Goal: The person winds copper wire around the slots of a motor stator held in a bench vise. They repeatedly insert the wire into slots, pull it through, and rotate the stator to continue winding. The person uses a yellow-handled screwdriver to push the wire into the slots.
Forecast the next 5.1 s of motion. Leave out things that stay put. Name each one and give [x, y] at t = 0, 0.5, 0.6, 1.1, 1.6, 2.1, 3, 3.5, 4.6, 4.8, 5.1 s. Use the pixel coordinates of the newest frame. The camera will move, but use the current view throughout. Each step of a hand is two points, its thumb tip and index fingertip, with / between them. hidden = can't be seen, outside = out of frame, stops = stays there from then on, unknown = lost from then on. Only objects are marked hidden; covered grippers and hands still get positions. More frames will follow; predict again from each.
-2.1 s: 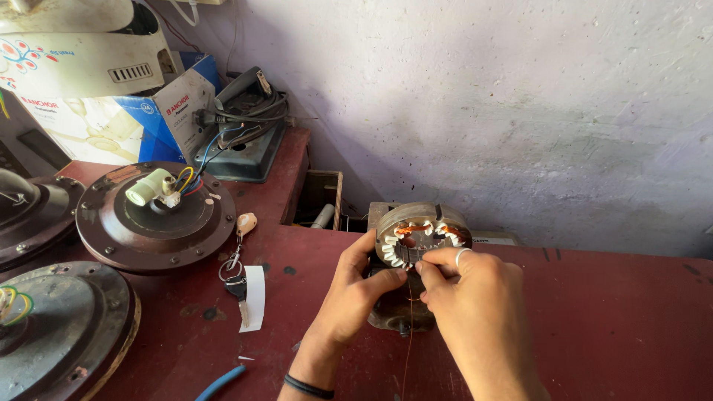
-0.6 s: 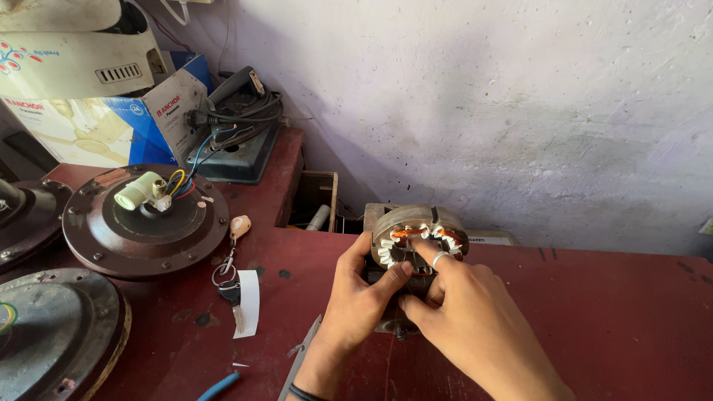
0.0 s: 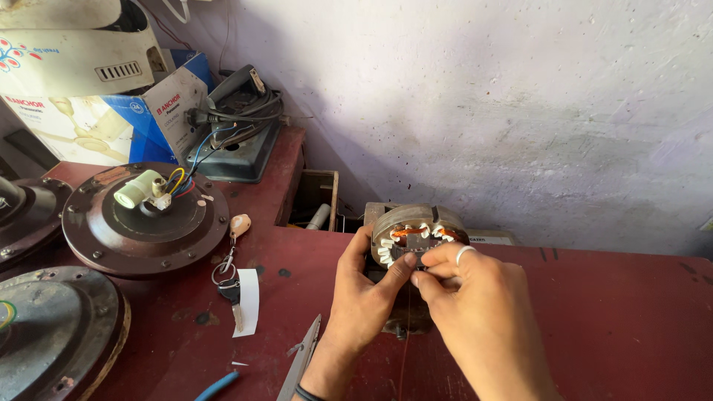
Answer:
thin copper wire: [407, 330] [404, 332] [394, 344] [397, 339] [390, 344] [414, 346] [421, 341] [410, 340] [441, 351] [440, 354] [425, 352]
left hand: [413, 257]/[403, 233] [415, 259]/[407, 233] [416, 259]/[410, 238] [369, 272]/[388, 230] [363, 278]/[385, 230] [363, 273]/[389, 235] [380, 275]/[402, 245] [382, 275]/[400, 241] [420, 277]/[403, 243] stops
right hand: [418, 273]/[426, 258] [417, 279]/[425, 247] [415, 284]/[424, 242] [390, 292]/[403, 286] [383, 270]/[398, 268] [404, 279]/[408, 267] [414, 288]/[415, 278] [406, 283]/[408, 270] [427, 308]/[432, 295] [430, 313]/[434, 281] [420, 318]/[426, 251]

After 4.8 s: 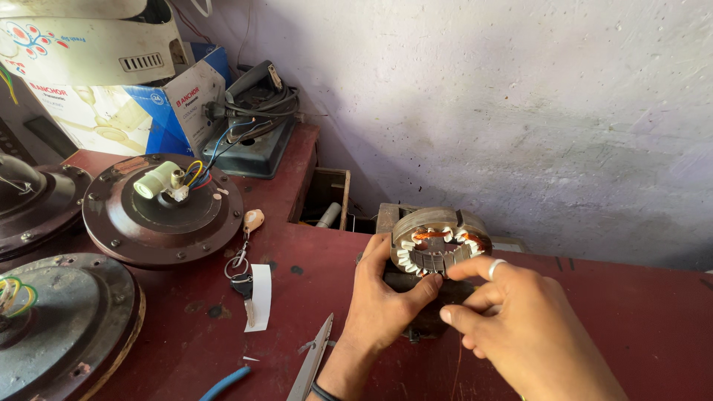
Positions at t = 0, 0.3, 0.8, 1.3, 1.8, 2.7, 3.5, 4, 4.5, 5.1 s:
thin copper wire: [459, 359] [444, 356] [436, 354] [438, 356] [447, 357] [435, 327] [419, 355] [424, 346] [424, 343] [415, 345]
left hand: [439, 280]/[428, 248] [439, 281]/[426, 245] [444, 280]/[427, 248] [442, 283]/[427, 253] [444, 281]/[428, 248] [444, 283]/[427, 247] [440, 281]/[428, 253] [430, 281]/[427, 251] [430, 277]/[430, 252] [422, 275]/[429, 254]
right hand: [450, 316]/[453, 284] [440, 322]/[446, 254] [432, 322]/[441, 248] [431, 319]/[444, 249] [439, 324]/[446, 282] [450, 364]/[450, 354] [440, 360]/[446, 350] [448, 288]/[456, 226] [451, 281]/[447, 237] [453, 277]/[454, 234]

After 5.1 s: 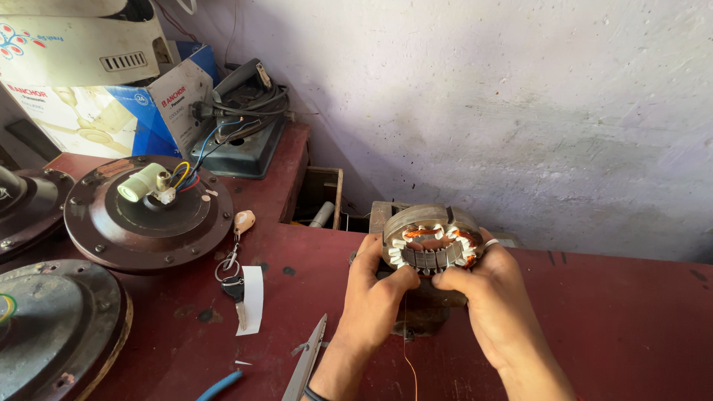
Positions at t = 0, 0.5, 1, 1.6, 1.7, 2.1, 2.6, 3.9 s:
thin copper wire: [404, 345] [409, 347] [411, 354] [401, 389] [408, 393] [406, 334] [386, 344] [419, 374]
left hand: [410, 275]/[417, 253] [418, 277]/[418, 248] [428, 279]/[420, 248] stops
right hand: [442, 276]/[442, 232] [444, 274]/[447, 234] [430, 321]/[442, 321] [386, 362]/[411, 370] [386, 368]/[409, 373] [421, 391]/[429, 392] outside [412, 337]/[403, 324]

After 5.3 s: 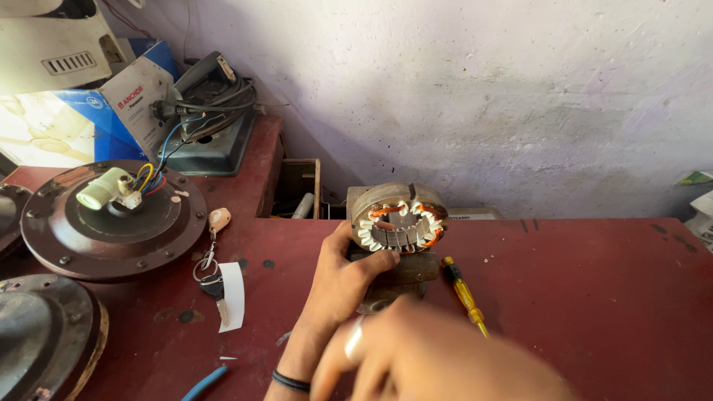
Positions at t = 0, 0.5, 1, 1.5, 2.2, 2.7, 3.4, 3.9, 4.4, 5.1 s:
thin copper wire: hidden [356, 349] [353, 339] [366, 335] [384, 330] [378, 332] [385, 329] [385, 331] [387, 331] [391, 339]
left hand: [393, 256]/[393, 232] [370, 247]/[391, 231] [388, 252]/[391, 231] [390, 254]/[391, 230] [396, 253]/[384, 208] [391, 253]/[379, 202] [389, 253]/[383, 213] [389, 253]/[385, 213] [397, 256]/[388, 215] [396, 257]/[392, 214]

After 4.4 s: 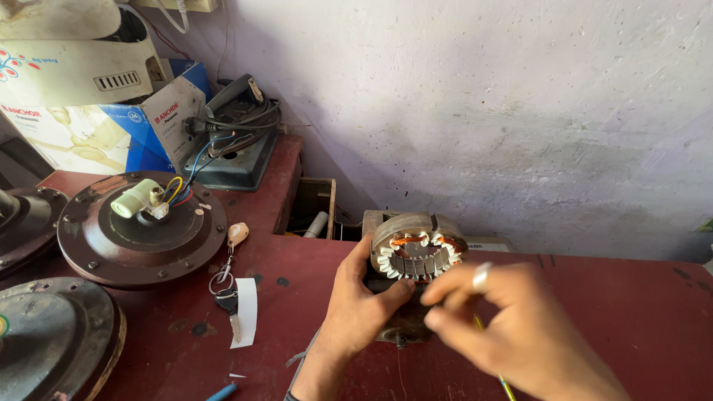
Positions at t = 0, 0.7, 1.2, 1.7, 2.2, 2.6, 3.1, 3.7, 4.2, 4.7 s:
thin copper wire: [399, 359] [402, 367] [444, 350] [407, 346] [406, 346] [405, 346] [404, 347] [402, 350] stops
left hand: [412, 283]/[405, 242] [411, 285]/[408, 242] [415, 286]/[411, 244] [406, 281]/[408, 242] [412, 282]/[408, 245] [415, 275]/[409, 246] [407, 269]/[403, 241] [407, 278]/[402, 240] [405, 282]/[403, 247] [411, 284]/[402, 244]
right hand: [434, 316]/[430, 301] [413, 360]/[397, 340] [448, 319]/[425, 292] [417, 289]/[410, 247] [416, 295]/[409, 247] [420, 289]/[410, 241] [423, 281]/[414, 237] [416, 284]/[415, 242] [412, 282]/[417, 241] [450, 276]/[470, 226]

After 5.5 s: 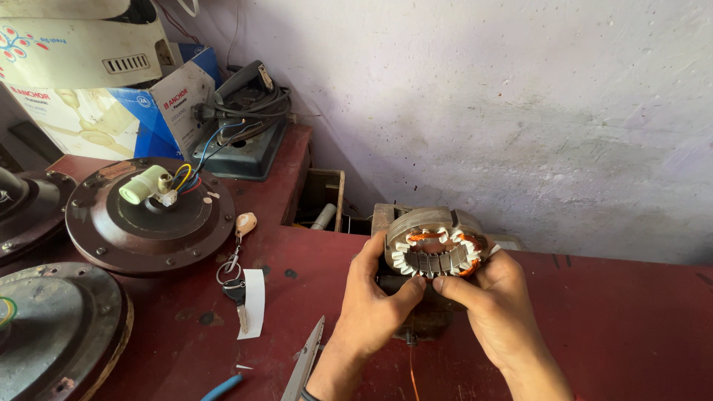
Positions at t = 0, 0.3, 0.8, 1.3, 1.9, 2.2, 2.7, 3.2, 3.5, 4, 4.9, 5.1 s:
thin copper wire: [411, 354] [413, 352] [417, 295] [431, 279] [430, 285] [428, 284] [412, 291] [413, 364] [416, 347] [416, 356] [412, 355] [409, 357]
left hand: [423, 281]/[418, 240] [419, 272]/[397, 218] [426, 319]/[394, 330] [432, 284]/[434, 339] [430, 293]/[429, 344] [425, 290]/[415, 343] [401, 328]/[384, 355] [420, 328]/[387, 350] [413, 280]/[377, 233] [419, 281]/[414, 233] stops
right hand: [441, 282]/[440, 244] [442, 278]/[438, 248] [437, 280]/[442, 242] [442, 279]/[445, 240] [443, 278]/[438, 252] [442, 281]/[440, 256] [442, 281]/[432, 250] [445, 279]/[439, 246] [444, 285]/[442, 244] [449, 278]/[460, 233] [451, 275]/[457, 244] [448, 280]/[453, 239]

